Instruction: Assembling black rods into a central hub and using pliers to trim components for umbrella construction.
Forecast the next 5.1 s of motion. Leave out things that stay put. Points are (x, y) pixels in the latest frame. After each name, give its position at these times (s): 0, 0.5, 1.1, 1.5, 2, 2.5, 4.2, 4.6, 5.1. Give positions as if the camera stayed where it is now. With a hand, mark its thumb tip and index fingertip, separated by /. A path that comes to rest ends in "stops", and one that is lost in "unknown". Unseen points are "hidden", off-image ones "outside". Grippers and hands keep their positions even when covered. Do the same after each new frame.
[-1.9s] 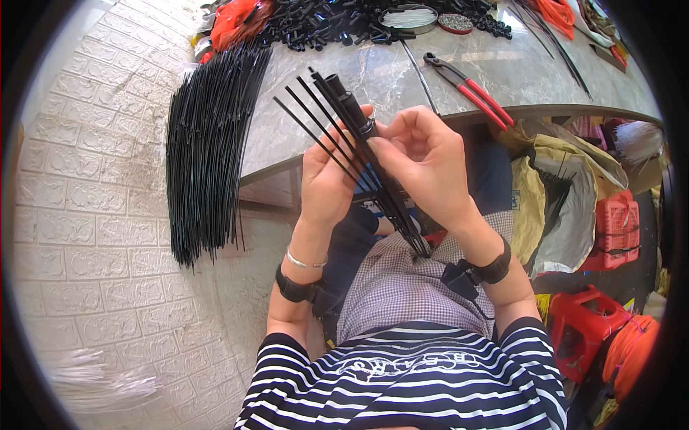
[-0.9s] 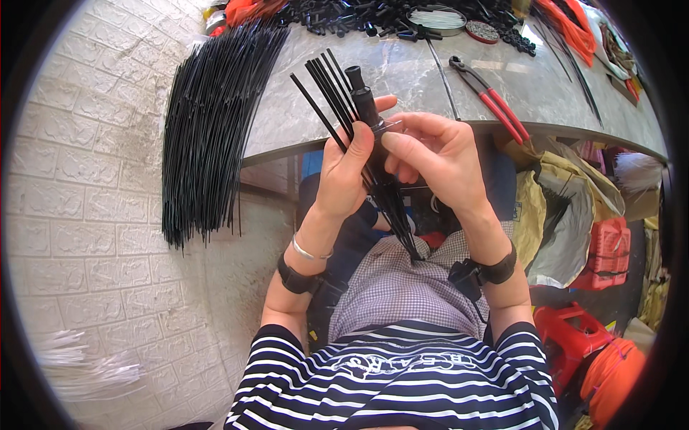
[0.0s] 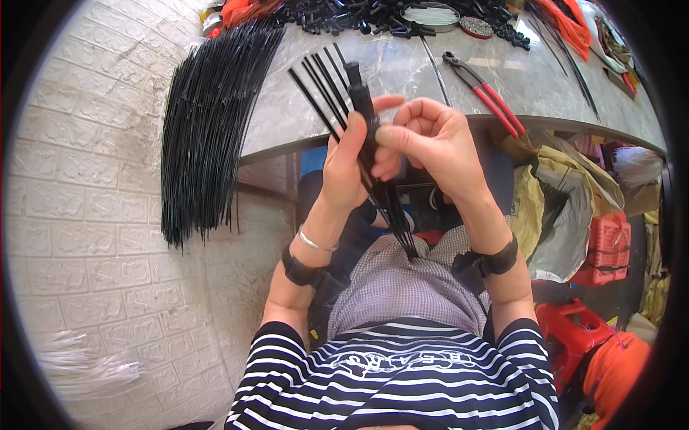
black umbrella rib bundle with hub: (366, 153) (277, 171) (350, 119) (364, 136) (367, 135) (365, 118) (384, 149) (390, 132) (385, 118)
red-handled pliers: (483, 90) (483, 90) (483, 90) (483, 90) (483, 90) (483, 83) (476, 211) (475, 202) (458, 180)
left hand: (348, 110)/(395, 98) (206, 114)/(220, 115) (326, 117)/(377, 72) (328, 152)/(390, 88) (327, 127)/(411, 93) (348, 93)/(386, 111) (353, 135)/(417, 133) (360, 116)/(423, 124) (352, 103)/(420, 116)
right hand: (387, 131)/(386, 128) (468, 118)/(461, 118) (391, 122)/(381, 112) (396, 142)/(387, 137) (422, 144)/(405, 131) (484, 96)/(492, 90) (503, 229)/(482, 236) (498, 236)/(489, 241) (478, 218)/(471, 204)

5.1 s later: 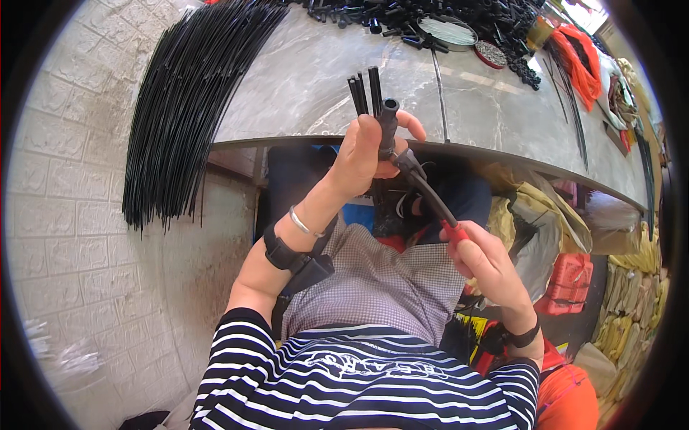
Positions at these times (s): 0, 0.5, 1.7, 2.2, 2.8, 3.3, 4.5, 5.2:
black umbrella rib bundle with hub: (383, 138) (385, 137) (387, 141) (383, 142) (387, 151) (355, 114) (350, 131) (337, 145)
red-handled pliers: (441, 211) (440, 208) (441, 211) (437, 212) (439, 217) (470, 123) (481, 113) (481, 113)
left hand: (355, 119)/(416, 138) (359, 123)/(415, 139) (360, 133)/(416, 157) (359, 125)/(412, 162) (361, 146)/(414, 167) (319, 110)/(390, 135) (318, 123)/(379, 156) (305, 139)/(371, 167)
right hand: (454, 253)/(449, 235) (448, 245)/(446, 210) (455, 232)/(455, 214) (449, 232)/(450, 201) (440, 237)/(446, 216) (474, 149)/(481, 132) (506, 49)/(501, 51) (511, 98)/(508, 96)

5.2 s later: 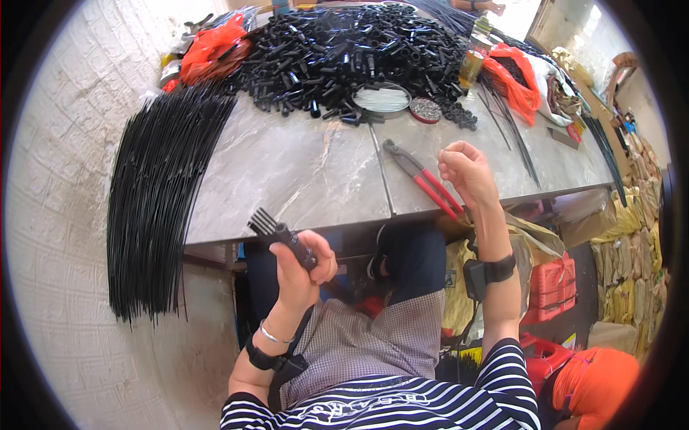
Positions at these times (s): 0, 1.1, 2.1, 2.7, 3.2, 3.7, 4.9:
black umbrella rib bundle with hub: (293, 245) hidden (307, 252) (308, 252) (310, 251) (309, 252) (292, 250)
right hand: (447, 152)/(444, 151) (385, 228)/(373, 218) (328, 256)/(320, 247) (330, 255)/(322, 246) (331, 255)/(323, 247) (330, 256)/(324, 248) (398, 191)/(407, 163)

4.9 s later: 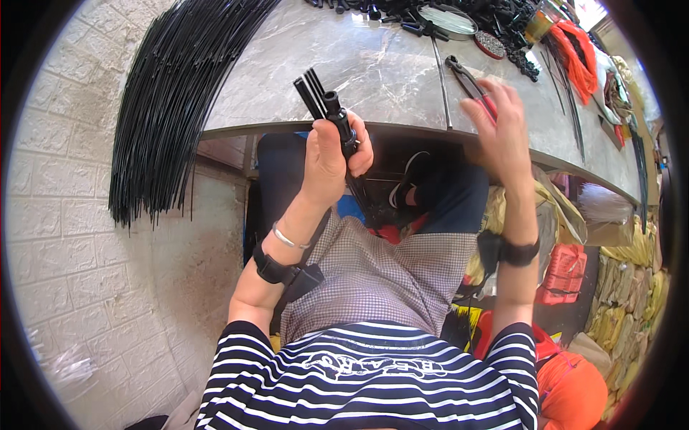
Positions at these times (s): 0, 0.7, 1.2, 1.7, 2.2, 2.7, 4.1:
black umbrella rib bundle with hub: (342, 134) (357, 124) (359, 134) (350, 132) (360, 137) (356, 115) (337, 90)
red-handled pliers: (480, 97) (418, 202) (424, 209) (423, 214) (433, 212) (421, 187) (499, 136)
left hand: (319, 124)/(369, 135) (326, 102)/(382, 122) (323, 114)/(388, 132) (319, 115)/(380, 127) (331, 119)/(393, 133) (328, 87)/(386, 99) (210, 64)/(222, 74)
right hand: (463, 108)/(477, 84) (441, 226)/(417, 204) (440, 222)/(423, 224) (443, 221)/(420, 216) (446, 230)/(426, 226) (439, 209)/(428, 203) (573, 91)/(573, 87)

